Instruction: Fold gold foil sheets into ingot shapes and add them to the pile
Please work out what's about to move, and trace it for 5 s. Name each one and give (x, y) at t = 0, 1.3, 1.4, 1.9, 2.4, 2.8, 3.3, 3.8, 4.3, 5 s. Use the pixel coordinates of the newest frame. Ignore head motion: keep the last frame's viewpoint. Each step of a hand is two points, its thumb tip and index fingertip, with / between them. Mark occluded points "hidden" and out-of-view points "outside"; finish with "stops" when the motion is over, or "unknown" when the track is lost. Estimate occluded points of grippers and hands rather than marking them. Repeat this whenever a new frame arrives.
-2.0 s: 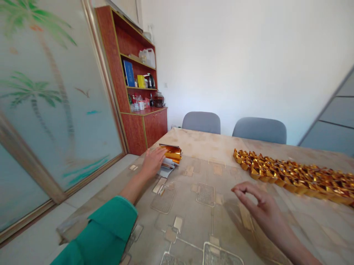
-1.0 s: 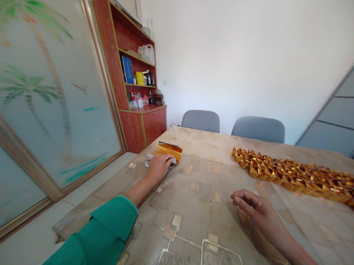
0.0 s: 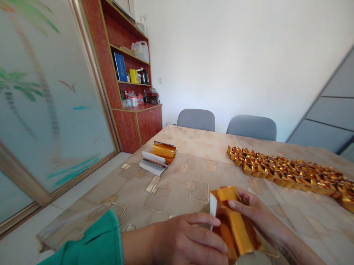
gold foil sheet with white back: (231, 219) (217, 207) (217, 208) (216, 207) (221, 210) (219, 209) (220, 210) (218, 210) (216, 210) (218, 206)
left hand: outside (206, 218)/(203, 222) (203, 212)/(202, 217) (199, 212)/(200, 217) (197, 210)/(201, 208) (198, 208)/(205, 199) (198, 207)/(203, 210) (199, 208)/(201, 212) (197, 206)/(197, 210) (213, 236)/(227, 218)
right hand: (229, 198)/(222, 193) (236, 237)/(236, 242) (237, 235)/(239, 242) (240, 230)/(239, 236) (241, 211)/(241, 224) (234, 207)/(237, 216) (234, 207)/(233, 204) (231, 207)/(233, 208) (231, 205)/(232, 208) (229, 204)/(229, 210)

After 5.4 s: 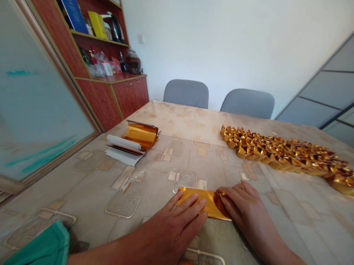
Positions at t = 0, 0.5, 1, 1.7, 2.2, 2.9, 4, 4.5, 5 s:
gold foil sheet with white back: (206, 202) (206, 201) (206, 202) (208, 204) (207, 205) (207, 206) (203, 206) (202, 208) (203, 210)
left hand: outside/(211, 219) outside/(211, 217) outside/(210, 218) outside/(209, 217) (169, 258)/(189, 214) (177, 223)/(185, 217) (190, 221)/(183, 227) (195, 230)/(187, 232) unknown
right hand: (220, 197)/(218, 199) (221, 196)/(219, 200) (222, 196)/(218, 196) (224, 242)/(215, 224) (224, 238)/(212, 222) (241, 234)/(229, 229) (206, 223)/(204, 231) (202, 227)/(204, 237) (212, 243)/(203, 238)

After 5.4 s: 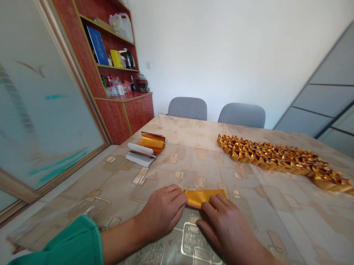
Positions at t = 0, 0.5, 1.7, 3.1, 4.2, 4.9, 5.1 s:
gold foil sheet with white back: (202, 198) (196, 195) (197, 196) (195, 197) (198, 196) (202, 200) (197, 197)
left hand: (185, 204)/(185, 209) (185, 197)/(186, 195) (189, 195)/(187, 193) (188, 194)/(188, 191) (191, 224)/(200, 210) (191, 235)/(198, 208) (189, 237)/(199, 207)
right hand: (200, 218)/(201, 219) (197, 203)/(200, 214) (201, 202)/(198, 206) (200, 199)/(198, 201) (202, 202)/(195, 188) (209, 200)/(205, 206) (204, 202)/(200, 206)

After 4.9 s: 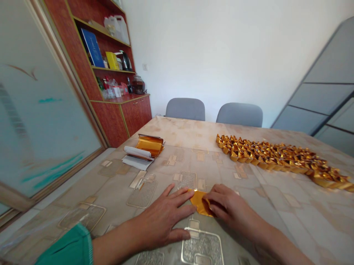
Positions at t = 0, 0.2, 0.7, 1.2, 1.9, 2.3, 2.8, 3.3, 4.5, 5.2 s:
gold foil sheet with white back: (201, 203) (197, 200) (196, 197) (200, 203) (202, 214) (201, 213) (185, 215) (192, 194) (194, 193) (192, 189)
left hand: (191, 241)/(198, 212) (189, 243)/(198, 211) (187, 218)/(199, 196) (187, 224)/(198, 195) (193, 207)/(195, 203) (190, 208)/(195, 201) (189, 206)/(191, 196) (187, 223)/(189, 209) (185, 195)/(187, 194) (180, 189)/(178, 192)
right hand: (208, 202)/(204, 209) (203, 204)/(200, 209) (199, 202)/(194, 199) (201, 199)/(194, 196) (203, 194)/(194, 188) (199, 187)/(194, 183) (193, 202)/(187, 197) (201, 193)/(198, 194) (197, 202)/(197, 199) (197, 192)/(199, 200)

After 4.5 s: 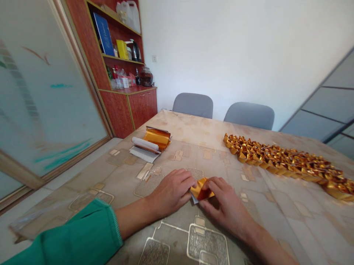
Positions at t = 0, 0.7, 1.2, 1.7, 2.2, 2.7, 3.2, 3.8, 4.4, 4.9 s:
gold foil sheet with white back: (201, 190) (198, 186) (198, 186) (197, 186) (204, 187) (206, 191) (203, 187) (204, 187) (208, 184) (209, 207)
left hand: (192, 192)/(194, 191) (187, 185)/(184, 188) (186, 185)/(184, 186) (190, 186)/(193, 183) (201, 211)/(202, 199) (204, 194)/(204, 190) (196, 191)/(202, 181) (196, 189)/(205, 177) (202, 182)/(198, 188) (209, 218)/(198, 211)
right hand: (203, 200)/(204, 197) (204, 190)/(206, 198) (203, 191)/(205, 195) (205, 192)/(203, 194) (206, 193)/(202, 178) (212, 189)/(207, 171) (208, 193)/(203, 173) (213, 183)/(211, 184) (217, 186)/(214, 190) (221, 215)/(215, 220)

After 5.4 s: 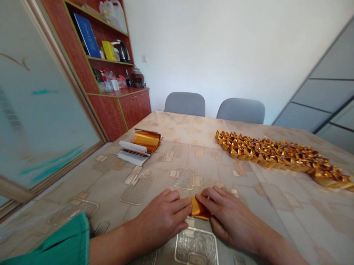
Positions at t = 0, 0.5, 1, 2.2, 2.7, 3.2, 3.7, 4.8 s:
gold foil sheet with white back: (199, 208) (197, 208) (199, 207) (199, 201) stops
left hand: (187, 224)/(193, 212) (184, 222)/(187, 219) (190, 220)/(195, 220) (187, 219)/(199, 214) (187, 220)/(196, 219) (187, 221)/(197, 215) (186, 223)/(199, 218) (187, 229)/(198, 220)
right hand: (212, 216)/(197, 209) (213, 216)/(198, 208) (209, 212)/(203, 212) (199, 195)/(202, 199) (201, 195)/(202, 192) (201, 191)/(202, 197) (201, 200)/(201, 195) (206, 198)/(201, 194)

